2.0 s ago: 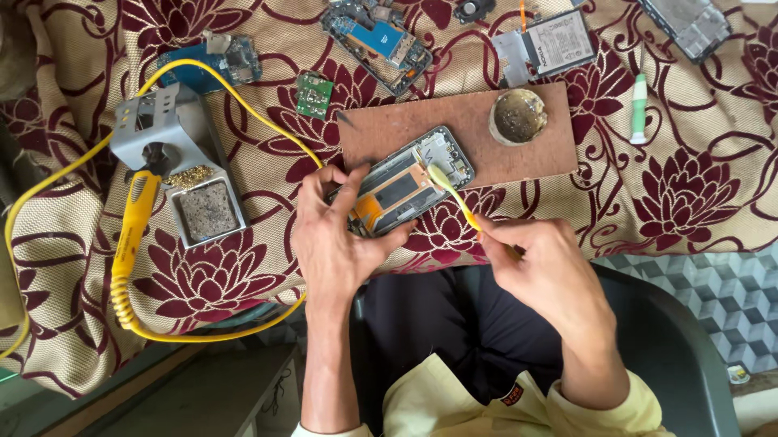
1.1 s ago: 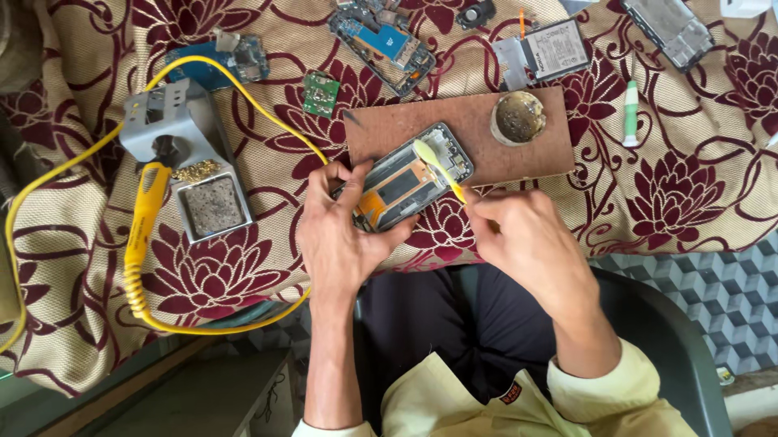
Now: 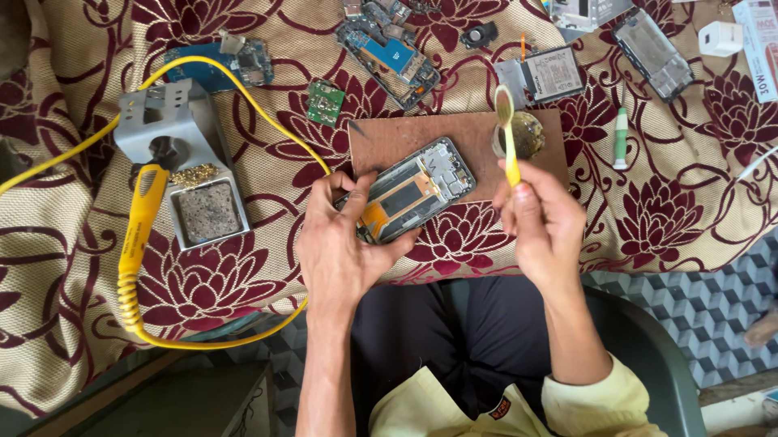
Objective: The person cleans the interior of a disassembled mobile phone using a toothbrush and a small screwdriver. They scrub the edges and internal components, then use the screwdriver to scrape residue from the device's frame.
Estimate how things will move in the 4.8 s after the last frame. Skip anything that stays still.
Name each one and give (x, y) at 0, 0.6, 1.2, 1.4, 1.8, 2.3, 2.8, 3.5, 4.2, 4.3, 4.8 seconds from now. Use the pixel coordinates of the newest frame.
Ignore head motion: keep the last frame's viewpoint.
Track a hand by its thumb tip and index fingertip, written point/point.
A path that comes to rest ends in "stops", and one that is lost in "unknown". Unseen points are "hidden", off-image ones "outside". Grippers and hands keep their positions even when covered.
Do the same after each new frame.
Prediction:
open phone frame with orange flex cable: (410, 192) (406, 191) (406, 188) (406, 190) (406, 191) (405, 191) (405, 191) (404, 201) (409, 211) stops
yellow-green toothbrush: (512, 164) (470, 137) (457, 150) (497, 176) (480, 198) (465, 188) (460, 190) (494, 161) (510, 174) (511, 179) (494, 184)
left hand: (408, 235)/(367, 175) (406, 236)/(365, 175) (404, 230)/(365, 171) (406, 233)/(367, 172) (409, 234)/(365, 172) (407, 236)/(367, 171) (407, 233)/(366, 171) (403, 247)/(369, 175) (398, 259)/(381, 185) (398, 261)/(382, 188) (403, 255)/(383, 184)
right hand: (511, 184)/(501, 164) (471, 147)/(469, 138) (466, 159)/(462, 146) (508, 195)/(508, 172) (489, 212)/(487, 190) (476, 208)/(471, 190) (477, 213)/(464, 197) (522, 170)/(506, 160) (530, 183)/(515, 170) (527, 185)/(513, 168) (521, 200)/(500, 186)

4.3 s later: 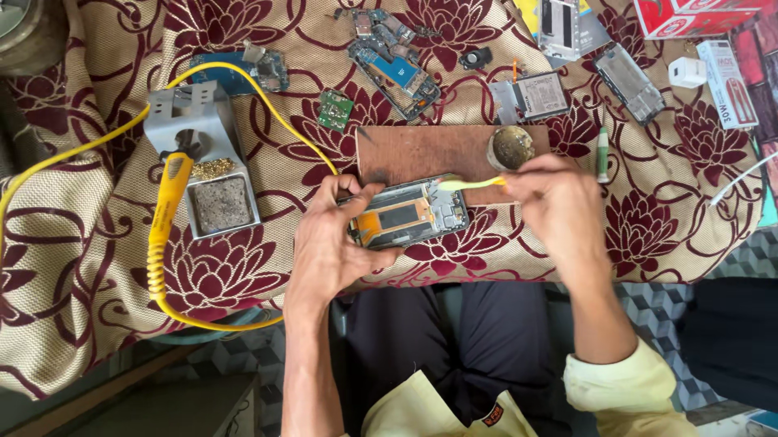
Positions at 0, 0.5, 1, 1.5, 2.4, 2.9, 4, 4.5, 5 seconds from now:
open phone frame with orange flex cable: (405, 214) (405, 208) (408, 205) (406, 205) (409, 207) (407, 201) (406, 198) (407, 197) (398, 184)
yellow-green toothbrush: (497, 182) (482, 187) (487, 236) (474, 210) (464, 243) (457, 228) (468, 203) (469, 195) (480, 204)
left hand: (393, 257)/(379, 188) (398, 251)/(380, 183) (400, 245)/(379, 185) (399, 244)/(374, 184) (401, 245)/(378, 184) (399, 245)/(373, 183) (400, 243)/(372, 182) (403, 240)/(373, 178) (408, 218)/(365, 170)
right hand: (512, 188)/(499, 172) (507, 202)/(488, 189) (493, 258)/(491, 247) (496, 253)/(490, 240) (470, 254)/(477, 263) (467, 258)/(466, 242) (479, 246)/(476, 239) (473, 224)/(471, 227) (486, 229)/(481, 223)

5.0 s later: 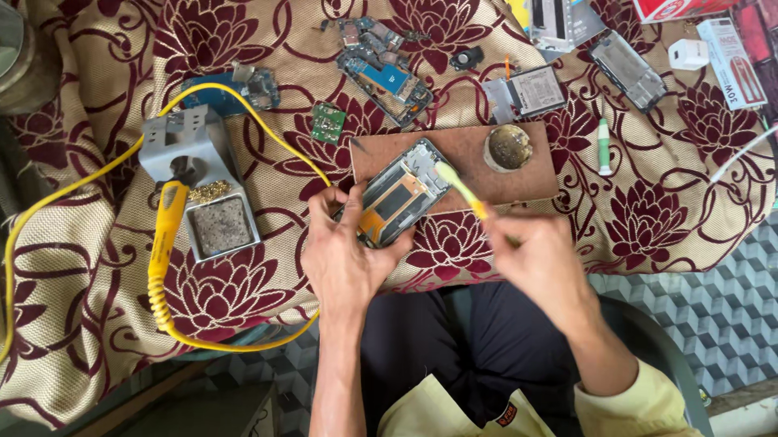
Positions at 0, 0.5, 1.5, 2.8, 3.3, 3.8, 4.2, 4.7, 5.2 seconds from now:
yellow-green toothbrush: (480, 210) (472, 216) (488, 198) (485, 214) (495, 199) (489, 205) (489, 213) (480, 226) (481, 228)
left hand: (408, 228)/(364, 183) (402, 230)/(360, 183) (396, 241)/(370, 184) (399, 244)/(373, 184) (397, 245)/(372, 184) (399, 243)/(375, 184) (397, 247)/(374, 184) stops
right hand: (487, 235)/(482, 230) (486, 244)/(476, 228) (490, 207)/(502, 193) (495, 210)/(481, 204) (499, 208)/(480, 200) (495, 211)/(477, 203) (500, 215)/(486, 205) (496, 228)/(483, 214) (491, 232)/(485, 217)

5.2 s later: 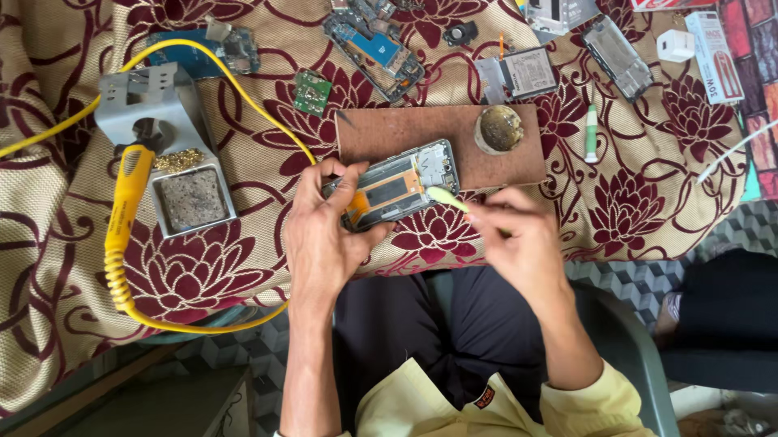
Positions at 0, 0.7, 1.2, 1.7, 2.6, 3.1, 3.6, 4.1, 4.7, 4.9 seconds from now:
open phone frame with orange flex cable: (393, 186) (396, 209) (395, 205) (395, 184) (401, 175) stops
yellow-green toothbrush: (473, 211) (488, 213) (485, 210) (482, 202) (486, 203) (483, 196) (511, 194) (545, 118) (548, 132) (548, 132)
left hand: (386, 231)/(363, 165) (390, 247)/(367, 195) (390, 240)/(365, 194) (389, 226)/(365, 167) (393, 221)/(374, 160) (395, 219)/(376, 160) (395, 216)/(373, 155) (394, 217)/(365, 158) stops
right hand: (483, 216)/(478, 200) (477, 219)/(473, 210) (483, 221)/(481, 209) (480, 210)/(477, 194) (483, 203)/(485, 186) (483, 198)/(484, 181) (507, 199)/(507, 185) (550, 117)/(553, 102) (439, 62)/(425, 43) (558, 43)/(548, 22)

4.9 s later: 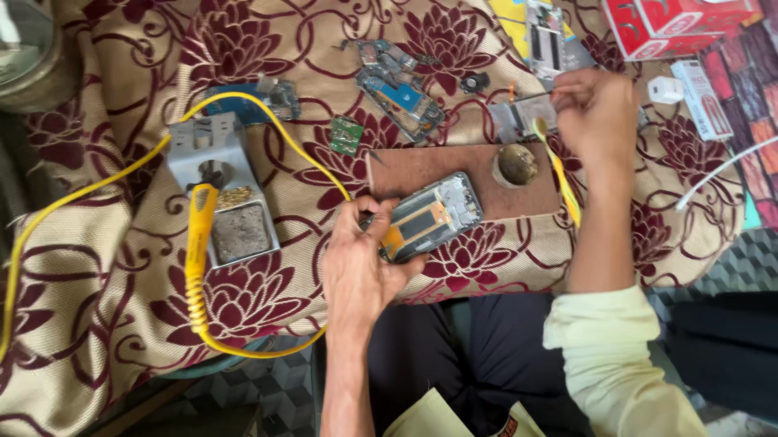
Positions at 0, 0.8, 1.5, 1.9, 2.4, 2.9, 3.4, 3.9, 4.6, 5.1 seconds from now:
open phone frame with orange flex cable: (423, 220) (427, 220) (426, 226) (426, 227) (425, 227) (424, 227) (422, 225) (438, 241) (430, 235) (429, 236)
small green screwdriver: (603, 162) (628, 161) (478, 231) (475, 237) (476, 243) (482, 239) (470, 237) (457, 232) (435, 200) (428, 196)
left hand: (418, 263)/(390, 204) (424, 265)/(395, 202) (426, 273)/(396, 217) (429, 269)/(393, 218) (429, 270)/(395, 218) (429, 267)/(391, 222) (439, 252)/(380, 236) (427, 253)/(401, 239) (423, 254)/(405, 218) (423, 252)/(404, 218)
right hand: (562, 93)/(551, 76) (631, 170)/(627, 163) (484, 241)/(479, 217) (475, 239)/(471, 215) (472, 236)/(466, 213) (468, 220)/(471, 210) (457, 227)/(456, 209) (452, 226)/(445, 206) (443, 229)/(435, 196) (444, 231)/(434, 195)

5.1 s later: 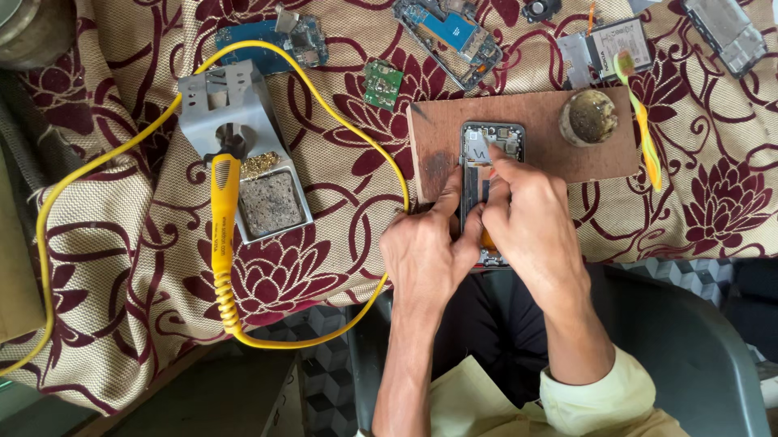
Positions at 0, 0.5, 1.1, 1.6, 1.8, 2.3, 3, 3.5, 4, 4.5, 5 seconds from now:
open phone frame with orange flex cable: (485, 192) (487, 189) (496, 194) (502, 193) (498, 192) (498, 192) (494, 191) (480, 186) (453, 147) (461, 159) (464, 158)
yellow-green toothbrush: (642, 119) (642, 119) (642, 119) (642, 119) (642, 119) (642, 119) (642, 119) (642, 119) (637, 123) (701, 123) (536, 165)
small green screwdriver: (489, 144) (492, 144) (524, 141) (553, 176) (535, 173) (537, 133) (578, 103) (734, 91) (737, 105) (740, 120) (743, 134)
left hand: (477, 210)/(456, 169) (476, 213)/(455, 169) (482, 212)/(461, 181) (488, 208)/(464, 173) (486, 206)/(461, 170) (485, 205)/(461, 168) (478, 205)/(455, 170) (462, 206)/(442, 167) (477, 200)/(391, 150) (452, 218)/(392, 144) (469, 204)/(412, 159)
right hand: (504, 187)/(493, 143) (505, 173)/(494, 134) (525, 147)/(524, 116) (543, 181)/(543, 148) (523, 171)/(515, 144) (508, 139)/(528, 115) (543, 100)/(566, 90) (696, 78)/(700, 67) (685, 143)/(699, 124) (718, 163)/(697, 156) (564, 189)/(556, 159)

